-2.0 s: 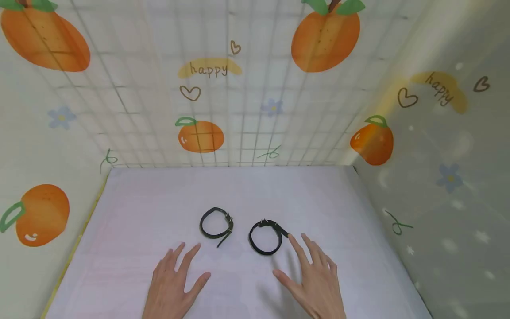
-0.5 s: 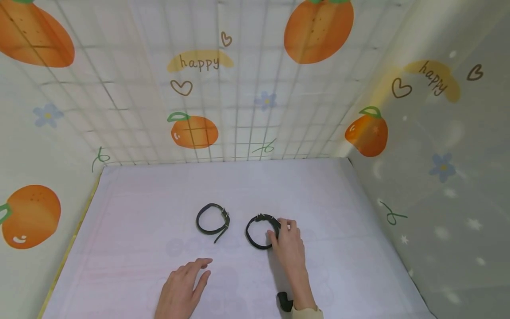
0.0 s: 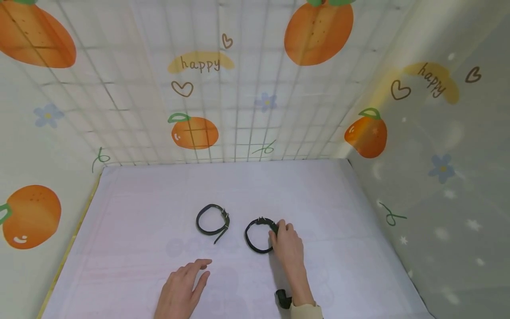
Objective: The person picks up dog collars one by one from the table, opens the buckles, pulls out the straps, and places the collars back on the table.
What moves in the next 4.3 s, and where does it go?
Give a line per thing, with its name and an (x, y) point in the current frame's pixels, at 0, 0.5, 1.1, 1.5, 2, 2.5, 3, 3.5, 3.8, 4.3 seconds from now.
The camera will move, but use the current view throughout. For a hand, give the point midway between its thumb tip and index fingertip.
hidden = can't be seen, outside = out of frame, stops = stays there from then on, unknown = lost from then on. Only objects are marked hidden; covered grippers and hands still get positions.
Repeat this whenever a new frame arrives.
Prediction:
black dog collar: (261, 236) (263, 238) (262, 243) (262, 249) (263, 253) (262, 253) (261, 252) (260, 256) (258, 259) (258, 264)
left hand: (228, 263) (229, 262) (231, 262) (233, 262) (235, 262) (237, 253) (257, 231) (270, 228) (274, 229) (278, 238)
right hand: (290, 227) (292, 227) (291, 226) (292, 230) (293, 234) (293, 234) (291, 231) (286, 236) (284, 238) (282, 242)

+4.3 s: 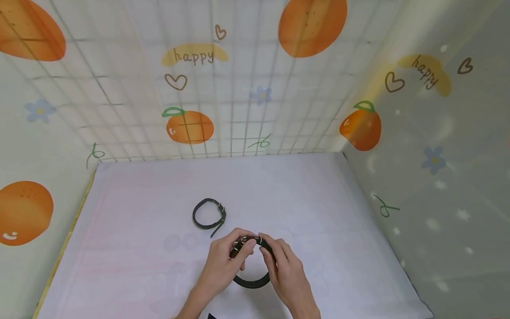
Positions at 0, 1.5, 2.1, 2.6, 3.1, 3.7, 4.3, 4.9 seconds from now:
left hand: (273, 236) (270, 249) (264, 243) (272, 251) (263, 245) (265, 244) (262, 251) (258, 252)
right hand: (277, 239) (273, 250) (273, 248) (271, 252) (271, 252) (276, 251) (286, 248) (285, 250)

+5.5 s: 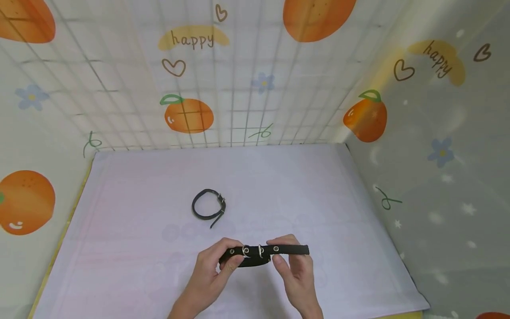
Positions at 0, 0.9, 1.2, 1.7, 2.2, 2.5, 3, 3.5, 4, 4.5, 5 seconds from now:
left hand: (261, 250) (278, 248) (275, 250) (276, 252) (273, 250) (274, 250) (272, 251) (271, 248) (268, 247) (261, 244) (265, 247)
right hand: (286, 243) (279, 242) (280, 241) (280, 241) (284, 240) (282, 241) (279, 242) (275, 245) (273, 249) (266, 249) (266, 252)

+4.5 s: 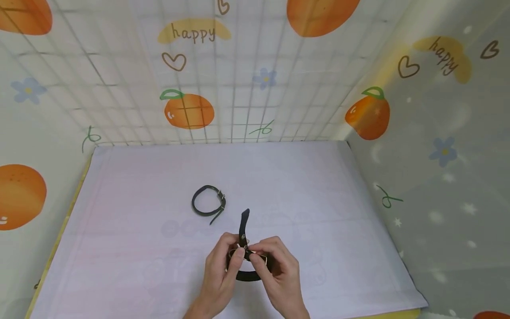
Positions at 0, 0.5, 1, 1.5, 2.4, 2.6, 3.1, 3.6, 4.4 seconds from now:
left hand: (261, 242) (265, 245) (266, 247) (269, 245) (259, 248) (257, 248) (254, 247) (244, 242) (230, 239)
right hand: (267, 247) (267, 250) (269, 253) (274, 248) (291, 244) (295, 246) (297, 246) (303, 247) (307, 242)

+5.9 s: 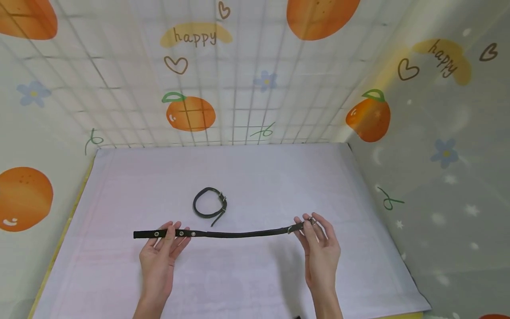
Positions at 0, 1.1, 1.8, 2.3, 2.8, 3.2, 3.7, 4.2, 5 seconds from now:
olive green dog collar: (210, 203) (210, 203) (210, 203) (210, 203) (210, 203) (210, 203) (208, 206) (208, 209) (213, 223)
left hand: (192, 222) (186, 232) (185, 237) (186, 234) (223, 220) (227, 212) (226, 217) (226, 213) (222, 213)
right hand: (322, 215) (315, 229) (315, 233) (318, 232) (305, 229) (297, 232) stops

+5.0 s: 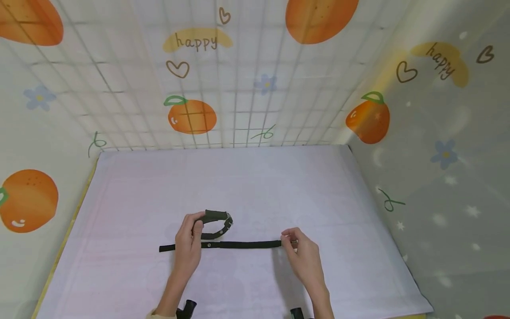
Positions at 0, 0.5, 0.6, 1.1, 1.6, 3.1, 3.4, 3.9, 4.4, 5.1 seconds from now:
olive green dog collar: (214, 224) (219, 237) (220, 238) (223, 241) (230, 245) (239, 246) (239, 246) (232, 251) (244, 252) (250, 257)
left hand: (222, 215) (231, 225) (230, 226) (233, 227) (240, 232) (268, 260) (264, 261) (242, 240) (242, 241) (261, 249)
right hand: (297, 232) (297, 232) (297, 232) (291, 228) (271, 237) (276, 234) (276, 233) (261, 248) (266, 246) (261, 251)

